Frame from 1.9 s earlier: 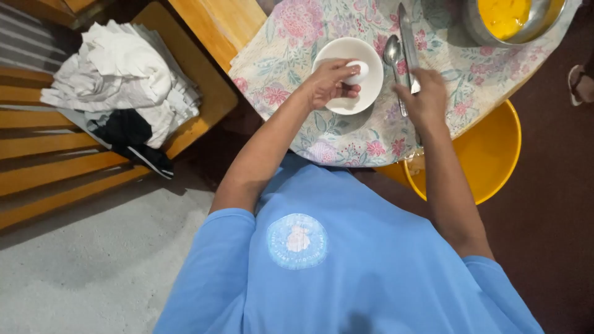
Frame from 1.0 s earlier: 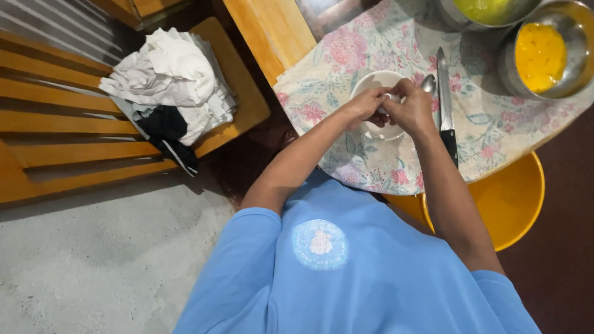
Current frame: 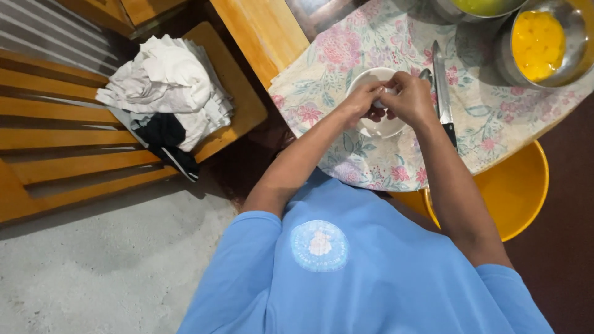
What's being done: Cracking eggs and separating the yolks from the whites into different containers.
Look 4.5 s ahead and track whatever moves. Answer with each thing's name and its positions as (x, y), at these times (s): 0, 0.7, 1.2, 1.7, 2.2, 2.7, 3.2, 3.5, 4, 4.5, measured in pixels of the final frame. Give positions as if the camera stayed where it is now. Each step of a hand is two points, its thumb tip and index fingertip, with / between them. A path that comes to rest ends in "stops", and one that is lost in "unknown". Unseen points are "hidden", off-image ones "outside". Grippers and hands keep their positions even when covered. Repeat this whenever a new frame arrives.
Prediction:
white egg: (382, 96) (384, 89) (383, 87) (382, 86) (380, 86) (397, 87) (393, 84) (398, 68) hidden hidden
small white eggshell piece: hidden (402, 88) (491, 117) outside hidden hidden hidden hidden hidden hidden
egg yolk: hidden (386, 90) (384, 88) (383, 87) (382, 86) (398, 88) (388, 99) (391, 96) (395, 102) (390, 102)
left hand: (385, 88)/(391, 84) (377, 82)/(388, 75) (376, 81)/(386, 78) (375, 80)/(389, 78) (373, 79)/(386, 79) (395, 78)/(404, 74) (399, 84)/(398, 76) (404, 70)/(405, 54) (369, 91)/(376, 70) (367, 88)/(376, 60)
right hand: (380, 91)/(386, 89) (400, 96)/(400, 88) (410, 99)/(406, 84) outside (518, 194)/(535, 167) (407, 104)/(406, 79) (390, 108)/(386, 85) (391, 107)/(393, 82) (395, 114)/(390, 89) (392, 116)/(387, 90)

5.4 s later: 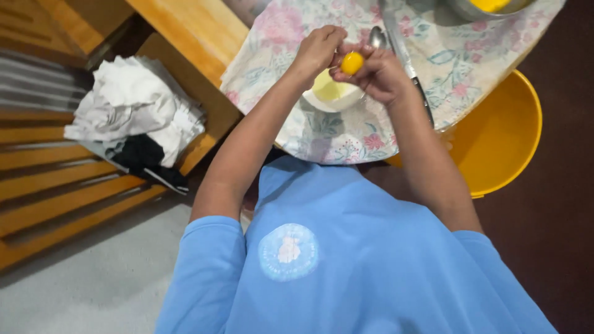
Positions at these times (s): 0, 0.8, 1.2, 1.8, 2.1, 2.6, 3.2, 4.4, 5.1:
egg yolk: (352, 63) (336, 62) (322, 65) (341, 72) (340, 65) (335, 66) (335, 67) (402, 40) hidden
left hand: (342, 34)/(347, 41) (345, 31)/(356, 51) (327, 38)/(335, 55) (346, 45)/(347, 62) (337, 43)/(345, 52) (348, 48)/(353, 59) (334, 44)/(345, 54) (325, 47)/(328, 57) outside
right hand: (355, 77)/(343, 50) (349, 16)/(337, 59) (351, 21)/(343, 32) (346, 50)/(333, 52) (349, 34)/(335, 51) (354, 34)/(336, 54) (345, 37)/(335, 52) (420, 7)/(391, 27) outside

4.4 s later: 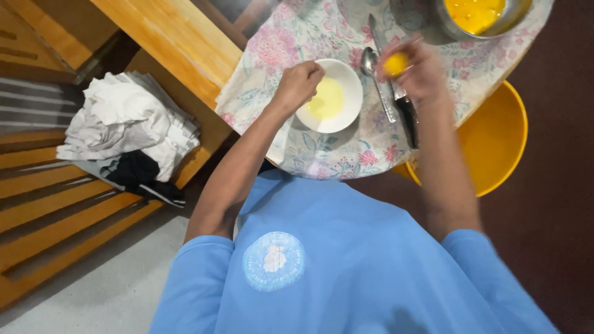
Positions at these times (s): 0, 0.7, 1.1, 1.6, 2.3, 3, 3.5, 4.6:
black-handled knife: (394, 85) (394, 85) (394, 85) (394, 85) (412, 78) (355, 79) (407, 70) (401, 82)
white egg: hidden hidden hidden hidden (349, 39) (349, 74) (342, 77) (341, 85)
left hand: (320, 69)/(323, 77) outside unknown
right hand: (412, 33)/(385, 52) (462, 2)/(451, 11) (360, 87)/(368, 84) (368, 72)/(373, 62) (418, 109)/(423, 108) (376, 107)/(378, 108) (410, 91)/(419, 78) (337, 93)/(338, 78)

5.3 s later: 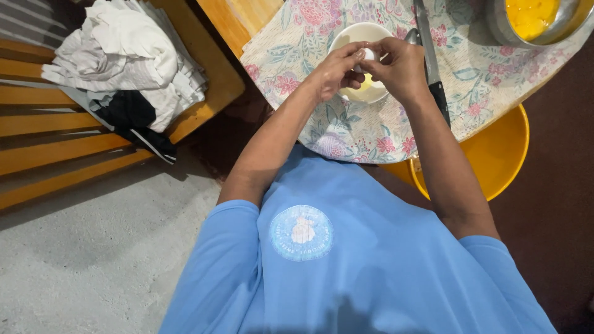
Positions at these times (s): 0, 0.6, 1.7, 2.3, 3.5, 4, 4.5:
white egg: (366, 58) (364, 59) (365, 55) (369, 53) hidden hidden (542, 105)
small white eggshell piece: hidden (381, 43) (549, 107) hidden hidden hidden hidden
left hand: (363, 53)/(368, 45) (359, 56)/(368, 44) (355, 52)/(371, 42) (368, 46)/(379, 42) (337, 58)/(347, 41) (333, 63)/(342, 42) (546, 118)/(552, 114)
right hand: (358, 62)/(366, 52) (376, 52)/(378, 44) (528, 112)/(572, 107) (370, 69)/(368, 53) (372, 81)/(365, 56) (371, 83)/(363, 57) (363, 81)/(357, 56)

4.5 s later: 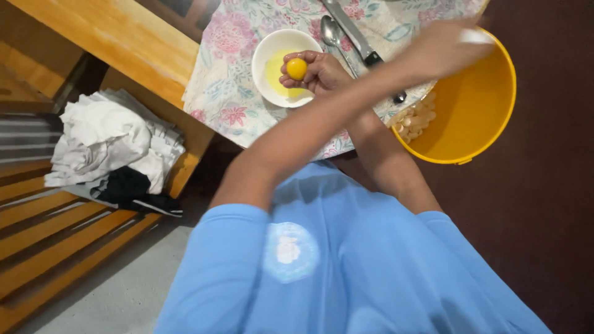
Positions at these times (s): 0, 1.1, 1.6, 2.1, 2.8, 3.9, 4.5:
egg yolk: (296, 69) (296, 58) (293, 61) (284, 62) (304, 67) (305, 61) (293, 60)
left hand: (483, 49)/(492, 41) (294, 21)/(306, 38) (294, 27)/(305, 48) (287, 32)/(296, 52) (303, 38)/(307, 51) (304, 42)/(308, 53) (290, 32)/(304, 47)
right hand: (303, 83)/(288, 63) (310, 63)/(289, 41) (303, 16)/(303, 53) (302, 13)/(296, 33) (303, 38)/(298, 51) (305, 37)/(293, 48) (302, 10)/(298, 18)

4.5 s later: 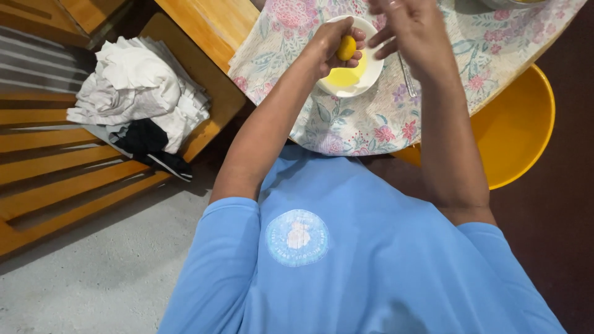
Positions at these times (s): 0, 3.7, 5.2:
black-handled knife: hidden (420, 46) (376, 61)
left hand: (351, 18)/(361, 37) outside (353, 40)/(361, 40)
right hand: outside/(370, 3) (419, 77)/(423, 60) (385, 84)/(396, 85)

